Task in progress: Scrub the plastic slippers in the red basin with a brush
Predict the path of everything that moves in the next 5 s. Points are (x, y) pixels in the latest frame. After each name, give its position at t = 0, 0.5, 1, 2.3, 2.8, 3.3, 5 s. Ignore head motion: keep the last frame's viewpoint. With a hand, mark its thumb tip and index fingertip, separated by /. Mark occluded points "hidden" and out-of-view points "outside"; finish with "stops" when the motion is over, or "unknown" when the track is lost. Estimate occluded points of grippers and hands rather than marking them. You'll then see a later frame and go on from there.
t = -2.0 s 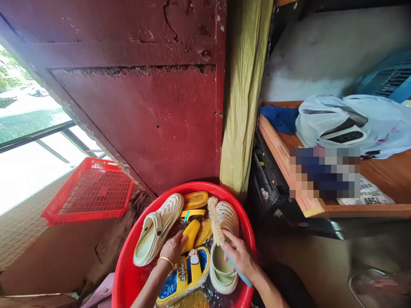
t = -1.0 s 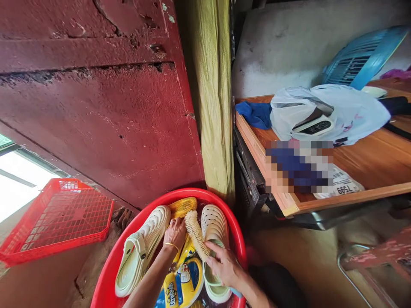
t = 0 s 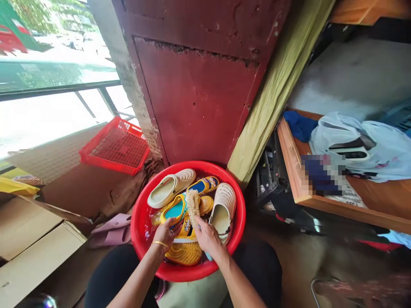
scrub brush with blue handle: (193, 208) (190, 200) (200, 203) (187, 222) (185, 231) (194, 232) (213, 211)
yellow clog with teal insole: (175, 210) (176, 216) (185, 213) (184, 211) (183, 208) (183, 206) (180, 214)
left hand: (177, 222)/(174, 220) (178, 221)/(175, 219) (183, 228)/(181, 221) (180, 215)/(182, 213) unknown
right hand: (199, 229)/(196, 219) (195, 213)/(193, 207) (196, 217)/(194, 212) (186, 225)/(184, 227) (194, 249)/(187, 242) (207, 256)/(199, 244) (212, 227)/(210, 216)

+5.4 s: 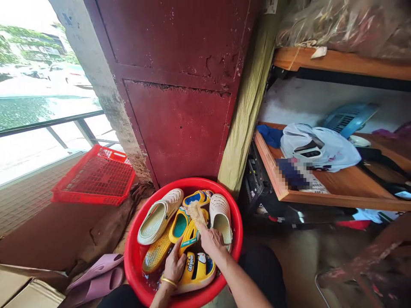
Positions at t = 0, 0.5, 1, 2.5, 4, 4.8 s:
scrub brush with blue handle: (198, 216) (196, 218) (203, 207) (204, 229) (200, 230) (197, 232)
yellow clog with teal insole: (184, 228) (178, 239) (187, 240) (201, 229) (202, 222) (202, 222)
yellow clog with teal insole: hidden hidden (180, 224) (180, 224) (173, 242) (184, 243)
left hand: (184, 255)/(185, 243) (177, 243)/(175, 242) (182, 246)/(181, 237) (193, 240)/(192, 231) (165, 246)/(167, 243) (184, 253)/(176, 232)
right hand: (204, 237)/(198, 229) (204, 237)/(199, 227) (209, 226)/(206, 216) (215, 248)/(208, 236) (207, 250)/(203, 238) (205, 256)/(200, 243)

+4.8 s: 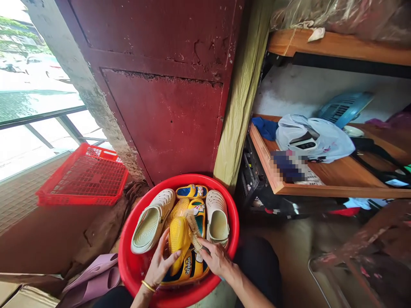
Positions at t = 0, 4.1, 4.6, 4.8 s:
scrub brush with blue handle: (193, 228) (170, 213) (182, 262) (176, 259)
yellow clog with teal insole: (179, 240) (167, 241) (157, 237) (163, 239)
left hand: (179, 251)/(172, 229) (161, 237)/(167, 227) (151, 236)/(164, 229) (157, 236)/(172, 230)
right hand: (201, 251)/(196, 239) (183, 232)/(174, 223) (205, 285)/(191, 275) (189, 267)/(177, 261)

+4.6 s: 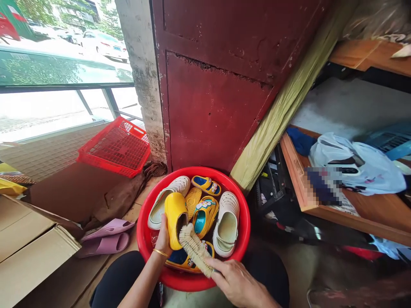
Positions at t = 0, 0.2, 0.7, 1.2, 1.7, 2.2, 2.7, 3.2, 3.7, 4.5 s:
scrub brush with blue handle: (195, 248) (191, 244) (192, 245) (187, 217) (221, 226) (221, 211) (217, 213) (216, 215) (218, 212) (202, 211)
yellow clog with teal insole: (205, 216) (205, 216) (205, 216) (205, 216) (205, 216) (205, 216) (205, 216) (202, 206) (206, 209) (199, 226)
yellow clog with teal insole: (176, 218) (185, 223) (177, 218) (192, 222) (194, 206) (207, 219) (217, 230) stops
left hand: (169, 215)/(180, 213) (175, 217)/(187, 216) (173, 216)/(179, 212) (181, 217)/(183, 214) (177, 218)/(172, 206) unknown
right hand: (215, 277)/(202, 264) (202, 256)/(192, 246) (205, 256)/(195, 260) (205, 237)/(198, 223) (230, 255)/(223, 241) (228, 233)/(222, 220) (225, 232)/(219, 222) (222, 234)/(217, 223) (221, 231)/(217, 221) (210, 233)/(202, 225)

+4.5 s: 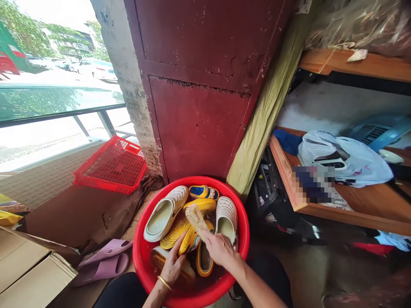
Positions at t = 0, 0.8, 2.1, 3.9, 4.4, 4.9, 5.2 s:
scrub brush with blue handle: (196, 221) (199, 232) (189, 234) hidden hidden (215, 226) (205, 212)
yellow clog with teal insole: (190, 238) (181, 243) (182, 260) (202, 245) stops
white perforated clog: (166, 213) (166, 213) (166, 213) hidden (182, 207) (181, 223) (180, 230)
left hand: (185, 253)/(190, 240) (166, 231)/(177, 231) (173, 233)/(179, 230) unknown
right hand: (205, 243)/(198, 236) (208, 256)/(202, 243) (211, 256)/(201, 243) unknown

